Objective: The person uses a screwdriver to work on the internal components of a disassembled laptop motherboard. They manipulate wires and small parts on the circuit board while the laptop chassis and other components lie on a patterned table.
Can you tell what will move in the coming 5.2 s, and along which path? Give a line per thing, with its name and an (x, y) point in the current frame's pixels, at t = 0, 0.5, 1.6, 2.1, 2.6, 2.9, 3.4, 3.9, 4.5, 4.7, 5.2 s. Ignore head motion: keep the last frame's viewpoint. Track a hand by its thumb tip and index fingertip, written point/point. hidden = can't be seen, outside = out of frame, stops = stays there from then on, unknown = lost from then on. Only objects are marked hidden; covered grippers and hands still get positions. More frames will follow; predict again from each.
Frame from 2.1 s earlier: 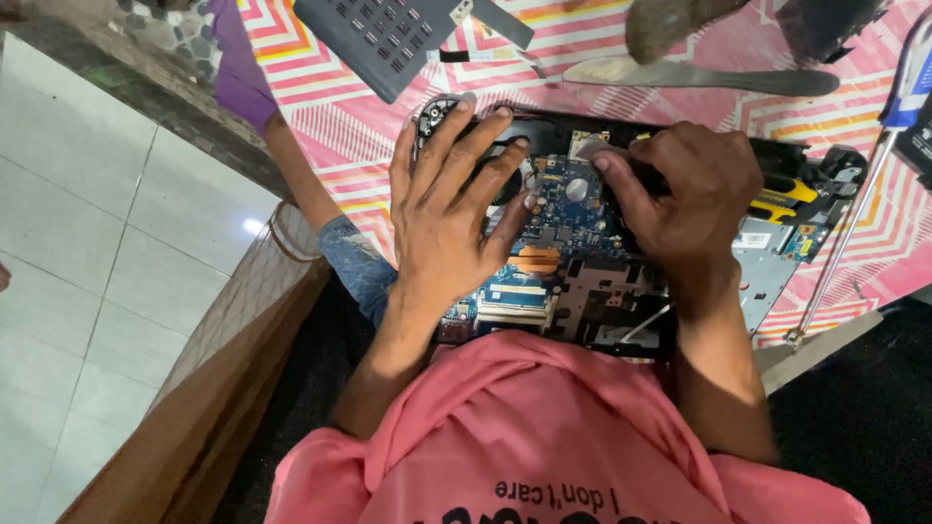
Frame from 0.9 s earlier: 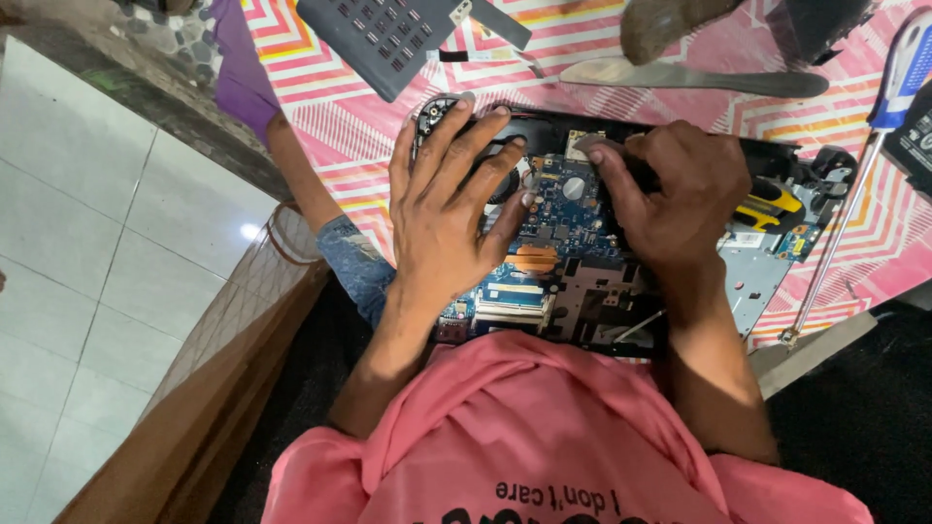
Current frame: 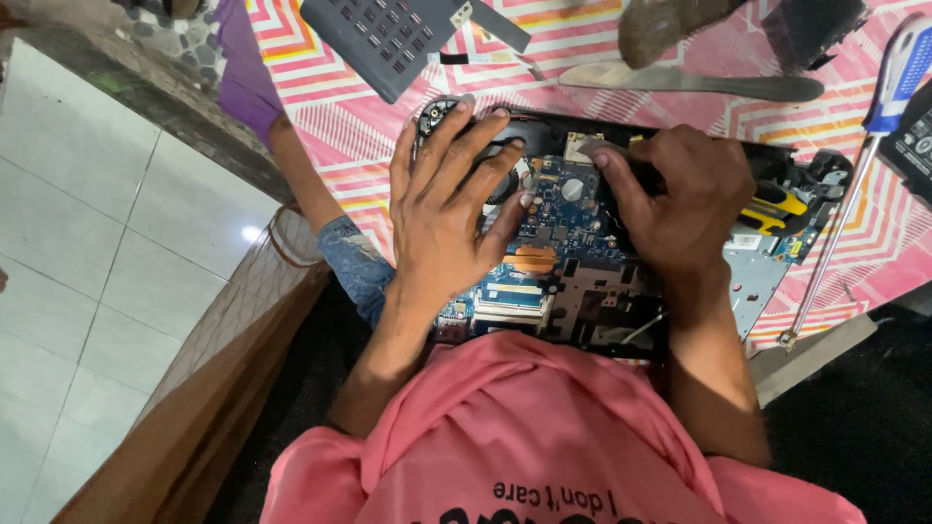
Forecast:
yellow and black utility knife: (766, 207) (764, 203) (761, 202) (761, 204) (758, 202) (755, 209) (759, 204) (819, 240) (818, 250) (814, 249) (807, 250)
left hand: (519, 188)/(521, 149) (522, 188)/(519, 148) (519, 191)/(518, 149) (522, 189)/(519, 153) (522, 190)/(518, 154) (523, 192)/(518, 154) (521, 193)/(518, 156) (525, 195)/(521, 156) (579, 220)/(554, 133) (595, 236)/(580, 149) (587, 241)/(581, 154)
right hand: (599, 149)/(636, 166) (587, 157)/(626, 171) (586, 152)/(626, 166) (585, 153)/(628, 167) (583, 154)/(625, 170) (590, 151)/(625, 169) (587, 156)/(629, 167) (654, 152)/(691, 163) (667, 156)/(700, 167) (660, 161)/(687, 171) (657, 160)/(679, 170)

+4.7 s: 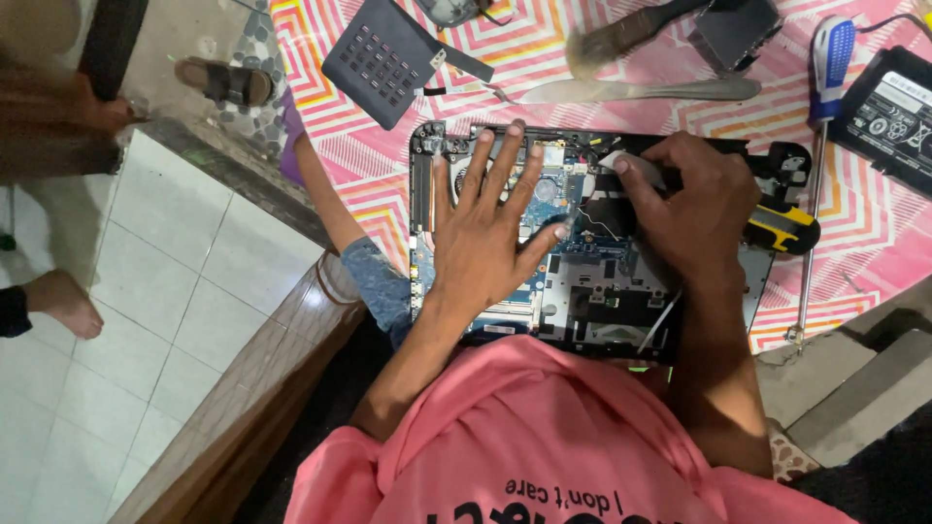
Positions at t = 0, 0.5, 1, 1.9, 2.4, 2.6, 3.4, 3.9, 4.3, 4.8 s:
yellow and black utility knife: (773, 223) (767, 225) (708, 181) (742, 198) (736, 197) (728, 191) (725, 188) (717, 191) (750, 213) (746, 214)
left hand: (565, 225)/(541, 148) (563, 234)/(544, 154) (490, 192)/(473, 130) stops
right hand: (620, 159)/(648, 166) (618, 159)/(642, 166) (555, 146)/(583, 158) (590, 140)/(621, 150) (584, 147)/(612, 150) (576, 148)/(606, 158) (569, 151)/(602, 158) (566, 148)/(595, 155) (597, 151)/(629, 163) (593, 164)/(624, 172)

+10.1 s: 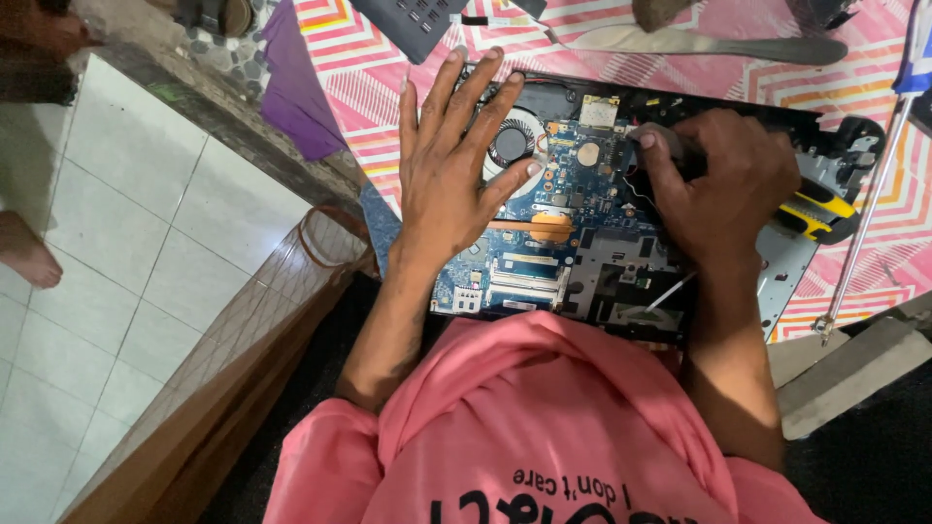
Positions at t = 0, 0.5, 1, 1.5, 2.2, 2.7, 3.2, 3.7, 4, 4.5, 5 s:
yellow and black utility knife: (807, 204) (802, 159) (788, 158) (791, 168) (789, 167) (784, 169) (787, 172) (782, 170) (781, 170) (836, 239) (814, 259)
left hand: (540, 161)/(520, 80) (537, 160)/(516, 78) (538, 159)/(516, 76) (537, 159)/(516, 77) (538, 160)/(516, 76) (539, 160)/(517, 77) (537, 161)/(515, 77) (534, 159)/(515, 79) (535, 160)/(516, 78) (549, 165)/(521, 78) (620, 202)/(621, 107)
right hand: (648, 126)/(677, 142) (625, 105)/(662, 124) (611, 107)/(647, 124) (615, 101)/(650, 121) (607, 107)/(647, 124) (608, 106)/(647, 124) (607, 111)/(645, 125) (606, 110)/(648, 121) (606, 104)/(646, 119) (696, 133)/(730, 153) (677, 166)/(705, 187)

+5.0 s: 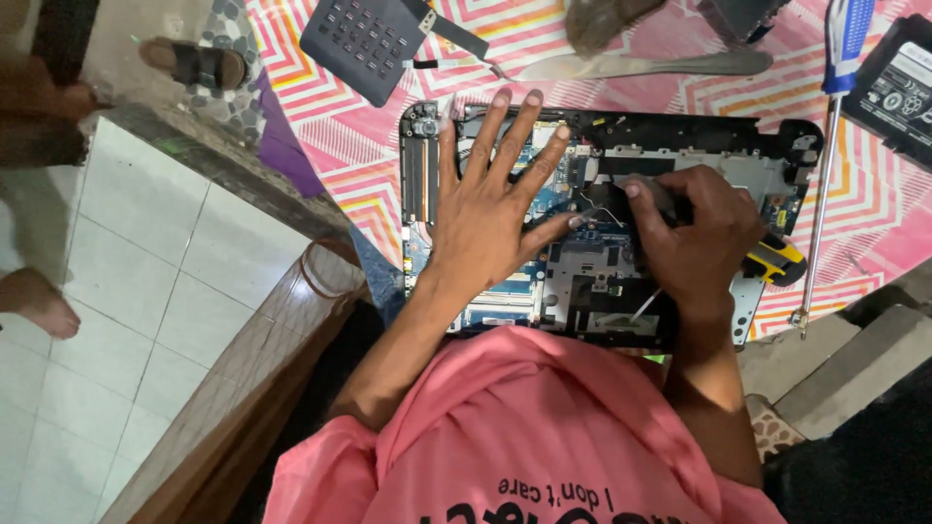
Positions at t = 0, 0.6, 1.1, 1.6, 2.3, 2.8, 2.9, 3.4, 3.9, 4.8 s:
yellow and black utility knife: (767, 255) (768, 249) (764, 248) (768, 247) (768, 246) (776, 233) (765, 197) (736, 164) (738, 173) (744, 174)
left hand: (582, 215)/(567, 129) (587, 214)/(570, 124) (586, 213)/(558, 122) (580, 214)/(546, 127) (569, 220)/(556, 146) (557, 218)/(542, 144) (559, 214)/(540, 141) (559, 210)/(534, 139) (564, 213)/(535, 141) (568, 211)/(538, 142)
right hand: (630, 178)/(660, 194) (623, 181)/(647, 197) (621, 180)/(646, 199) (622, 180)/(649, 201) (620, 181)/(647, 202) (619, 169)/(648, 193) (600, 141)/(630, 161) (575, 123)/(608, 140) stops

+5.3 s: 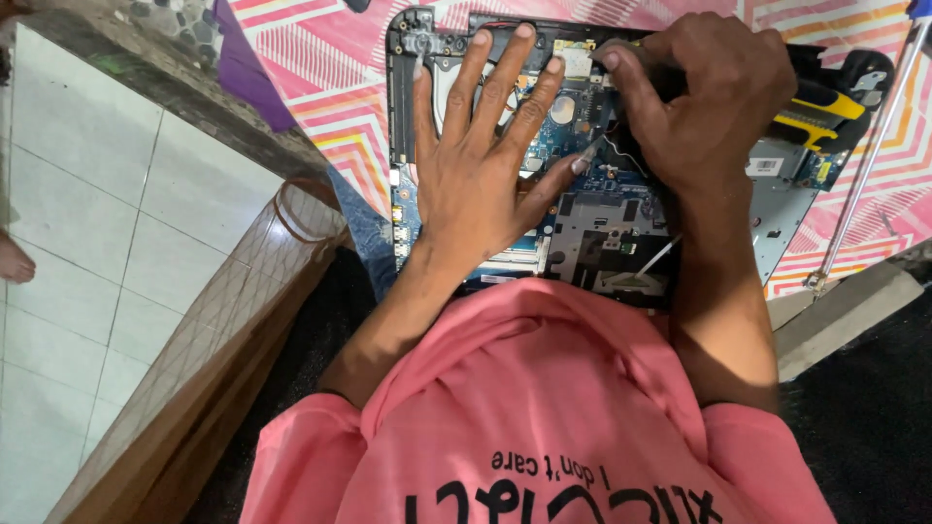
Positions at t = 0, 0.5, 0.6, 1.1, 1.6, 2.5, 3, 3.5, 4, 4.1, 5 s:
yellow and black utility knife: (807, 112) (806, 113) (804, 108) (817, 129) (816, 117) (813, 116) (826, 95) (877, 124) (879, 123) (877, 124) (805, 108)
left hand: (583, 155)/(559, 64) (588, 156)/(560, 64) (588, 157)/(560, 62) (588, 154)/(560, 62) (589, 156)/(561, 64) (588, 155)/(560, 62) (587, 156)/(561, 59) (596, 111)/outside (602, 175)/(590, 65) (593, 159)/(561, 42) (585, 140)/(559, 39)
right hand: (606, 43)/(650, 68) (600, 47)/(646, 74) (600, 50)/(647, 71) (614, 44)/(661, 74) (613, 46)/(665, 66) (609, 39)/(656, 66) (598, 60)/(659, 77) (683, 17)/(727, 53) (687, 19)/(722, 53) (686, 20)/(721, 53) (607, 40)/(648, 60)

